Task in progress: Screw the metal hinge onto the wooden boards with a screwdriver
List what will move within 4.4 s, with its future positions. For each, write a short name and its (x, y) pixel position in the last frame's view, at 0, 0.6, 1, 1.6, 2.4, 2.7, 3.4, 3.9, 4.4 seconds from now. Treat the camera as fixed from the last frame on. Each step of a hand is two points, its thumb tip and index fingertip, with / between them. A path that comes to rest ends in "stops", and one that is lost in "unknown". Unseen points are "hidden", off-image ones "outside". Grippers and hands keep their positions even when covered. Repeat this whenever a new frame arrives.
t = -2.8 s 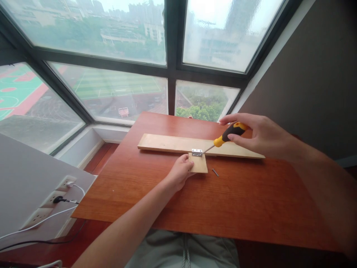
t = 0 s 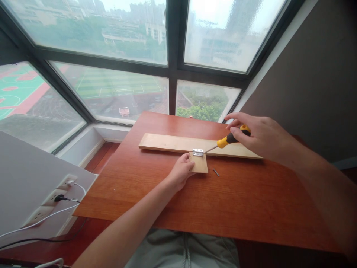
right hand: (232, 130)/(224, 121) (237, 131)/(228, 123) (236, 129)/(229, 123) (238, 134)/(229, 124) (238, 133)/(230, 123) (236, 128)/(232, 125) (238, 128)/(231, 120) (234, 133)/(230, 120) (238, 136)/(232, 122)

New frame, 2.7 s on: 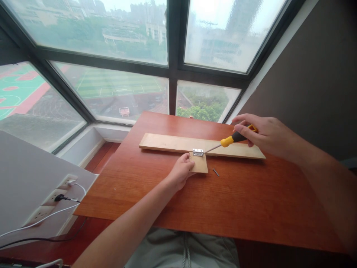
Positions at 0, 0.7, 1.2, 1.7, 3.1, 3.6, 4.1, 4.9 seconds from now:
right hand: (236, 128)/(232, 125) (238, 128)/(232, 120) (234, 133)/(230, 120) (238, 136)/(233, 122) (238, 127)/(232, 120) (239, 131)/(231, 121) (241, 131)/(232, 121) (236, 125)/(233, 118)

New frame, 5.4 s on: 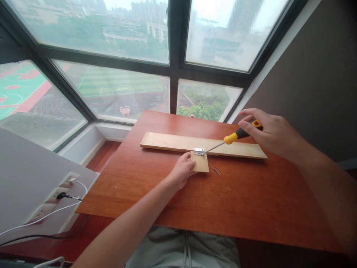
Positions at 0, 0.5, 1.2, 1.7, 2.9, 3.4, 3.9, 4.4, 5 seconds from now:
yellow and black screwdriver: (234, 136) (233, 135) (234, 135) (233, 135) (235, 136) (235, 137) (237, 135) (234, 132) (242, 134)
right hand: (241, 124)/(237, 117) (239, 126)/(237, 115) (240, 125)/(237, 116) (238, 121)/(240, 117) (240, 123)/(237, 118) (239, 122)/(238, 110) (245, 133)/(243, 119) (247, 131)/(246, 114) (242, 124)/(237, 108)

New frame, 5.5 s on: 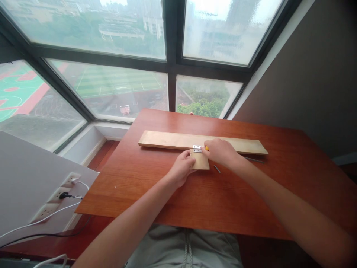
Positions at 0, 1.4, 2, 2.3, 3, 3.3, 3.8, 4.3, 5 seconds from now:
yellow and black screwdriver: (231, 155) (244, 165) (234, 168) (234, 169) (235, 169) (250, 152) (250, 123) (218, 125) (211, 124)
small square wooden board: (200, 160) (200, 160) (200, 162) (195, 163) (189, 164) stops
silver screw: (204, 150) (219, 162) (218, 166) stops
left hand: (198, 160)/(198, 153) (198, 162)/(197, 155) (200, 160)/(200, 156) (195, 161)/(197, 156) (181, 157)/(182, 150) (181, 146)/(183, 145) (188, 143)/(187, 135) (189, 149)/(186, 137) (190, 149)/(188, 137)
right hand: (203, 148)/(208, 151) (223, 162)/(222, 163) (222, 167)/(222, 168) (221, 167)/(221, 168) (223, 168)/(222, 168) (234, 149)/(232, 149) (247, 96)/(246, 98) (220, 98)/(218, 100) (213, 98)/(213, 102)

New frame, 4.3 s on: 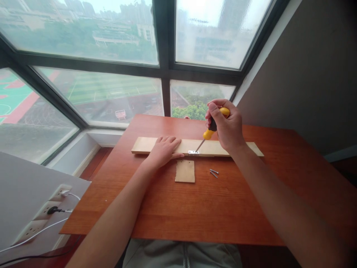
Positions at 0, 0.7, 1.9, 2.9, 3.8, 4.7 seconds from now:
yellow and black screwdriver: (211, 131) (204, 130) (196, 128) stops
right hand: (211, 104)/(210, 106) (204, 104)/(204, 108) (190, 113)/(194, 110) (196, 113)/(197, 110) stops

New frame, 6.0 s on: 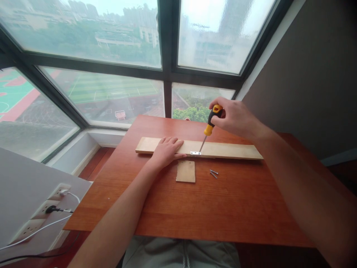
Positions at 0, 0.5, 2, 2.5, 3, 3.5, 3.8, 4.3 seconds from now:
right hand: (215, 118)/(210, 111) (218, 119)/(214, 113) (207, 117)/(209, 113) (208, 115)/(209, 116) (209, 115)/(206, 115) (210, 117)/(206, 112) (207, 117)/(207, 119) (205, 117)/(207, 119)

